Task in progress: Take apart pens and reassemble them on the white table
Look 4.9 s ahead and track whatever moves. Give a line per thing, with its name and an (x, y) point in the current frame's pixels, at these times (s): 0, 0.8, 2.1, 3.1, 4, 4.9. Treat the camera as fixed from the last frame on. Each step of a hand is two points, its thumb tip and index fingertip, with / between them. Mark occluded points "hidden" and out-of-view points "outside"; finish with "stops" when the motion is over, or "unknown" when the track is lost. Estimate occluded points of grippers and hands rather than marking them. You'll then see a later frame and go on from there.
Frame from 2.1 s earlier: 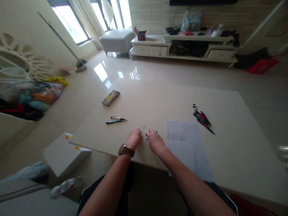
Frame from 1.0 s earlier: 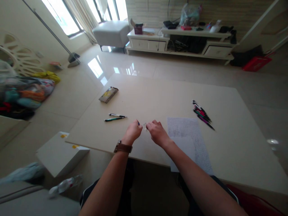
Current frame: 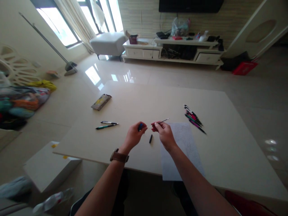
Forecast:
blue pen (barrel): (140, 127) (134, 123) (138, 126) (139, 127) (136, 127) (126, 126)
thin pen ink refill: (162, 122) (155, 119) (154, 120) (147, 123) (144, 124) (130, 122)
left hand: (147, 128)/(146, 129) (144, 122)/(142, 123) (142, 126)/(143, 126) (144, 127)/(145, 126) (144, 127)/(144, 124) (128, 126)/(130, 128)
right hand: (154, 122)/(152, 124) (150, 119)/(153, 119) (148, 120)/(151, 121) (147, 120)/(150, 120) (147, 121)/(151, 124) (136, 128)/(136, 124)

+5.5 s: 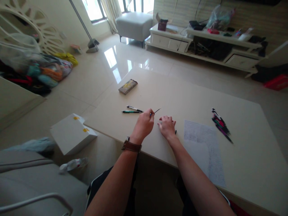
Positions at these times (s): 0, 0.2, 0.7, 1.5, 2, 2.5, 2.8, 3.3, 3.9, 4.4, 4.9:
blue pen (barrel): (151, 115) (153, 116) (155, 117) (167, 120) (170, 121) (168, 118) (168, 119) (169, 119) (167, 121) (163, 123) (160, 123)
thin pen ink refill: (157, 111) (159, 112) (161, 114) (174, 119) (177, 120) (175, 117) (175, 117) (176, 118) hidden hidden hidden
black pen grip section: (176, 132) (176, 132) (176, 132) (176, 132) (176, 132) (175, 129) (185, 115) (184, 115) (174, 122) (168, 123) (166, 123)
small pen spring: (164, 119) (163, 119) (162, 117) (178, 118) (178, 120) hidden hidden hidden hidden hidden hidden
left hand: (154, 114)/(156, 117) (156, 115)/(158, 118) (158, 116)/(159, 119) (170, 120)/(171, 124) (173, 122)/(174, 125) (171, 119)/(172, 122) (171, 119)/(172, 122) (171, 120)/(173, 122) (171, 123)/(171, 122) (167, 125)/(166, 123) (164, 125)/(165, 124)
right hand: (160, 123)/(160, 121) (162, 124)/(162, 122) (161, 118)/(161, 119) (182, 117)/(183, 117) (178, 122)/(178, 117) (175, 133)/(173, 130) (186, 115)/(189, 111) (185, 115)/(189, 112) (174, 124)/(176, 121) (169, 123)/(170, 123) (168, 126)/(169, 123)

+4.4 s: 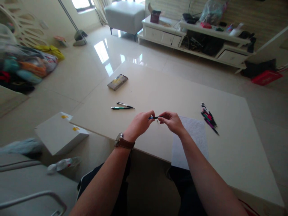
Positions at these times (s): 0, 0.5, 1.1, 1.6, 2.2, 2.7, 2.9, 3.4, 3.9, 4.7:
black pen grip section: (156, 118) (153, 118) (153, 114) (154, 113) (160, 115) (161, 118) stops
small metal pen tip: (158, 122) (158, 122) (158, 122) (161, 114) (164, 115) hidden hidden hidden hidden hidden
right hand: (157, 118)/(158, 118) (156, 121)/(157, 118) (160, 121)/(159, 118) (160, 113)/(161, 113) (164, 116)/(165, 114) (164, 115)/(165, 120) (166, 113)/(165, 122) (164, 114)/(165, 122) (165, 113)/(165, 123) (167, 111)/(168, 122)

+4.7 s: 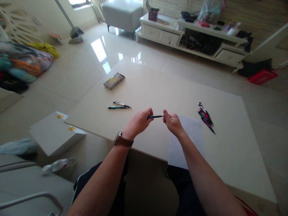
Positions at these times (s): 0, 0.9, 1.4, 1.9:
left hand: (153, 119)/(153, 117) (156, 119)/(159, 116) (156, 120)/(158, 119) (158, 118)/(158, 120)
right hand: (164, 110)/(165, 122) (165, 110)/(171, 120) (166, 109)/(172, 120) (166, 109)/(169, 120)

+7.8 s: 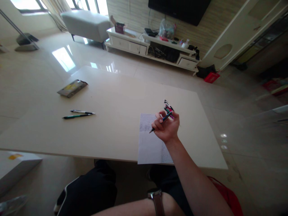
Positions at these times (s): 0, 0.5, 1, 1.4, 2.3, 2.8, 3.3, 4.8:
blue pen (barrel): (162, 121) (170, 119) (171, 119) (170, 119) (169, 121) (164, 122) (156, 130) (168, 120)
black pen grip section: (153, 129) (162, 126) (163, 126) (162, 127) (161, 128) (157, 127) (152, 130) hidden
small metal pen tip: (150, 133) (159, 129) (160, 129) (159, 129) (157, 130) (154, 129) (148, 131) hidden
scribbled sheet of paper: (155, 139) (155, 139) (156, 138) (153, 139) (148, 140) (147, 141) (147, 141) (154, 136)
right hand: (171, 110)/(163, 114) (181, 108)/(169, 104) (180, 110)/(170, 107) (180, 108)/(169, 109) (179, 109)/(170, 113) (164, 111)/(158, 116) (150, 132)/(151, 132) (168, 121)/(169, 118)

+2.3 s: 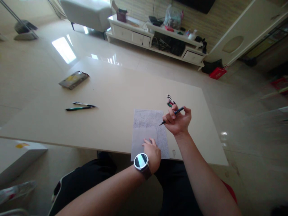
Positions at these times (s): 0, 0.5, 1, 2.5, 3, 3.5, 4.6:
blue pen (barrel): (173, 115) (167, 117) (159, 125) (171, 115) hidden hidden (176, 116)
black pen grip section: (164, 122) (160, 121) (154, 125) hidden hidden hidden hidden
small metal pen tip: (160, 125) (157, 124) (150, 126) hidden hidden hidden hidden
scribbled sheet of paper: (150, 134) (149, 135) (149, 135) (156, 131) (155, 133) stops
green and black pen: (79, 109) (79, 109) (79, 109) (79, 109) (79, 109) (79, 109) (128, 116)
left hand: (155, 149)/(154, 144) (155, 150)/(153, 145) (155, 150)/(154, 144) (159, 149)/(160, 140) (149, 144)/(149, 139) (86, 115)/(83, 106) (123, 119)/(127, 117)
right hand: (184, 104)/(174, 108) (168, 105)/(161, 111) (152, 126)/(153, 126) (170, 116)/(171, 114) (171, 119)/(171, 118) (161, 115)/(162, 116) unknown

